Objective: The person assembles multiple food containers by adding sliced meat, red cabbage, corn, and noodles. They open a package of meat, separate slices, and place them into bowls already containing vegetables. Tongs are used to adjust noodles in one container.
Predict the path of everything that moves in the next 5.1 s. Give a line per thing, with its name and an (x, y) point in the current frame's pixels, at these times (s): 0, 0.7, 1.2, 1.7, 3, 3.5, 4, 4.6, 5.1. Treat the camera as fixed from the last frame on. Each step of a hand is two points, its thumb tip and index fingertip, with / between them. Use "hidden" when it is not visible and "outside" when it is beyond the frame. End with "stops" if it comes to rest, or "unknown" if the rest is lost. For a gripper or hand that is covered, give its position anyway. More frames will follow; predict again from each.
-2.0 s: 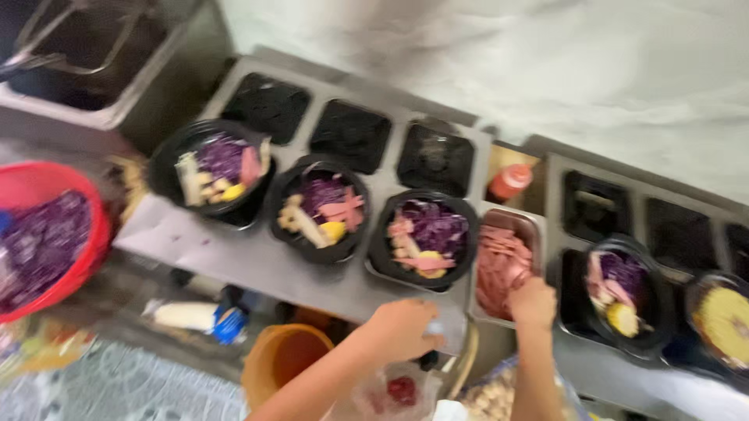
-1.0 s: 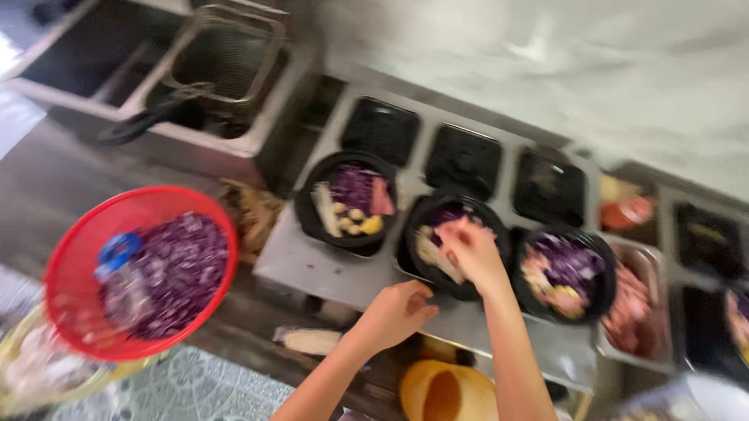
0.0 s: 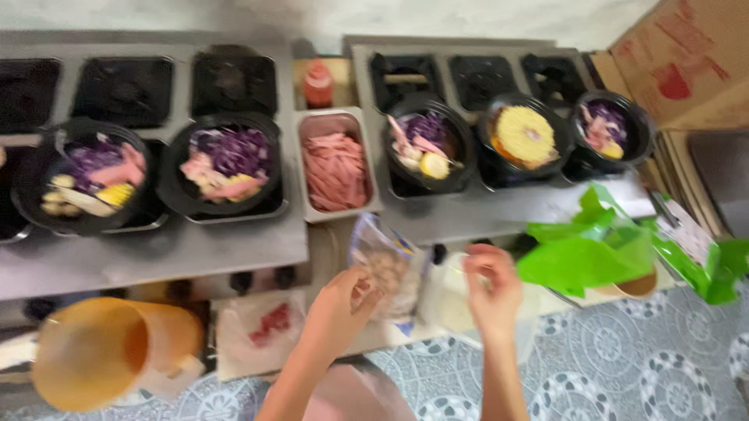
green package of sliced meat: (693, 248) (693, 248) (658, 243) (654, 256) outside outside outside outside outside
left hand: (378, 295)/(367, 281) (589, 351)/(576, 340) (643, 260)/(607, 256) (637, 262)/(615, 257) outside outside outside outside outside
right hand: (466, 262)/(470, 262) (609, 318)/(603, 309) (639, 236)/(652, 219) (619, 242)/(616, 238) outside outside outside outside outside

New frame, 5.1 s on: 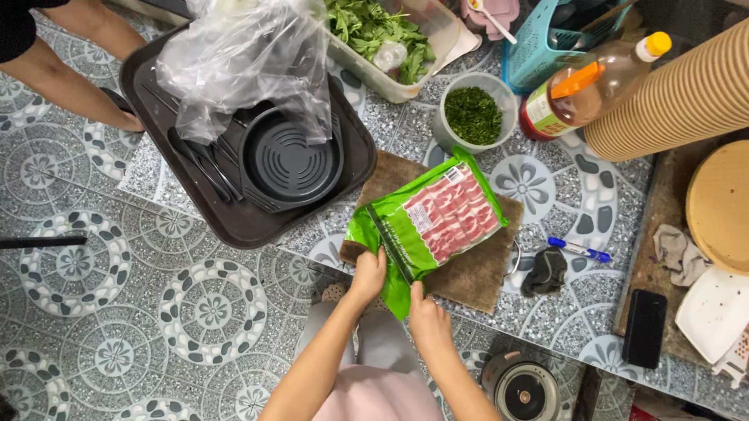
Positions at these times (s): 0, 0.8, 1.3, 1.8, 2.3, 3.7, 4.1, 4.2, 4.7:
green package of sliced meat: (427, 227) (430, 225) (427, 222) (435, 225) (452, 222) (429, 236) (424, 233) stops
large kitchen knife: (392, 248) (388, 238) (523, 233) (472, 275) stops
bunch of rolled meat slices: hidden hidden hidden hidden hidden hidden hidden (376, 234) (395, 238)
left hand: (384, 246)/(380, 262) (380, 247)/(374, 252) (396, 256)/(388, 240) (411, 224)/(410, 226) (416, 262)/(431, 233) (398, 229)/(388, 219) (399, 231)/(396, 225) (385, 234)/(380, 229) (407, 258)/(401, 244)
right hand: (418, 304)/(421, 282) (413, 288)/(420, 274) (517, 278)/(533, 269) (415, 268)/(447, 236) (477, 236)/(477, 222) (449, 218)/(488, 191) (440, 220)/(486, 190) stops

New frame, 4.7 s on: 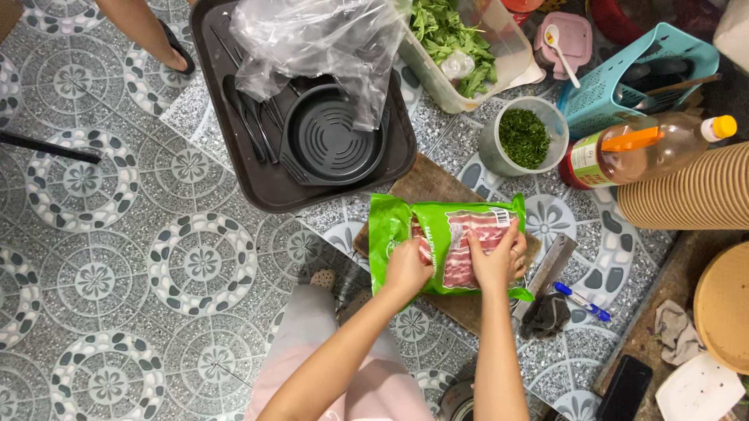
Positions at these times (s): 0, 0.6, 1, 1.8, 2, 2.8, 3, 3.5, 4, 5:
green package of sliced meat: (449, 244) (449, 250) (448, 251) (447, 258) (447, 259) (454, 259) (453, 258) (452, 261) (454, 262) (447, 255)
bunch of rolled meat slices: (420, 243) (406, 244) (403, 253) (390, 257) (381, 252) (390, 257) (383, 252) (397, 258) (407, 260) (401, 257)
bunch of rolled meat slices: hidden hidden hidden (416, 259) (416, 259) (422, 261) (426, 263) (426, 283) (428, 291) (459, 273)
left hand: (427, 264)/(424, 250) (421, 255)/(413, 245) (415, 264)/(407, 252) (408, 270)/(398, 253) (400, 268)/(396, 247) (407, 275)/(399, 259) (399, 267)/(393, 249) (409, 289)/(403, 246) (415, 286)/(413, 258) (412, 266)/(415, 253)
right hand: (469, 235)/(520, 220) (472, 237)/(521, 218) (423, 268)/(449, 242) (441, 269)/(455, 248) (418, 279)/(442, 248) (403, 277)/(437, 257) (404, 276)/(442, 257) (405, 301)/(430, 264) (411, 302)/(429, 272) (463, 285)/(473, 260)

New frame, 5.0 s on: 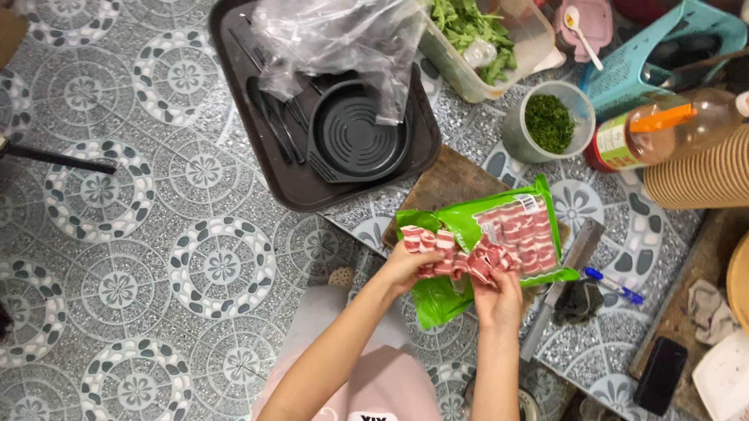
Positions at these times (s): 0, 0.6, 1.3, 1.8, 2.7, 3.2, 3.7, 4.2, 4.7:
bunch of rolled meat slices: (431, 248) (308, 263) outside outside outside outside outside outside outside
bunch of rolled meat slices: (489, 261) (374, 226) outside outside outside outside outside outside outside
left hand: (443, 256)/(445, 243) (347, 261)/(325, 241) outside outside outside outside outside outside outside
right hand: (494, 272)/(501, 247) (376, 240)/(377, 201) outside outside outside outside outside outside outside

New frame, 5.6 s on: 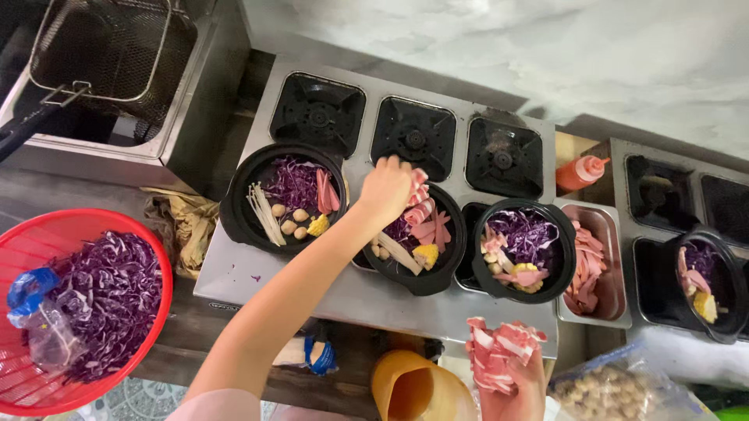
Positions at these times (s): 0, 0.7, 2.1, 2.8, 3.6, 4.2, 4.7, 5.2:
bunch of rolled meat slices: (417, 196) (407, 200) (400, 200) (400, 200) (400, 200) (400, 200) (391, 200) (405, 204)
bunch of rolled meat slices: (501, 353) (467, 315) (299, 183) (280, 198) (275, 209) (269, 202) (264, 207) (264, 207)
left hand: (414, 185)/(405, 176) (400, 213)/(391, 207) (265, 186)/(263, 177) (277, 212)/(266, 185) (261, 216)/(262, 203) (277, 232)/(278, 220) (370, 275)/(366, 261) (385, 214)/(388, 189)
right hand: (513, 357)/(516, 323) (486, 313)/(485, 288) (307, 196)/(306, 176) (295, 197)/(294, 182) (289, 206)/(283, 194) (288, 226)/(280, 214) (398, 217)/(393, 196) (407, 212)/(411, 191)

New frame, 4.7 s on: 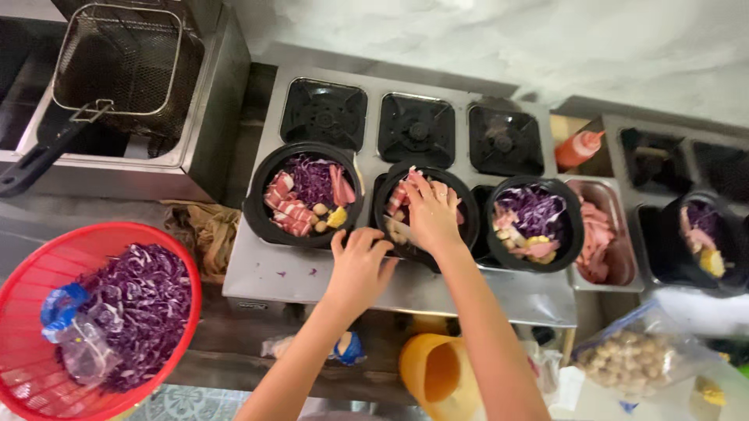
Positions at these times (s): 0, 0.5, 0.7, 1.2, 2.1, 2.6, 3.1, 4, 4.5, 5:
bunch of rolled meat slices: (406, 191) (419, 193) (417, 190) (430, 195) (415, 189) stops
green plastic bag: hidden hidden hidden outside outside outside (748, 368) outside stops
left hand: (394, 263)/(389, 250) (402, 205)/(402, 180) (404, 214)/(405, 192) (425, 215)/(427, 193) outside outside outside outside outside outside
right hand: (414, 207)/(407, 187) (422, 201)/(423, 181) (423, 197)/(419, 185) (431, 208)/(432, 199) outside outside outside outside outside outside

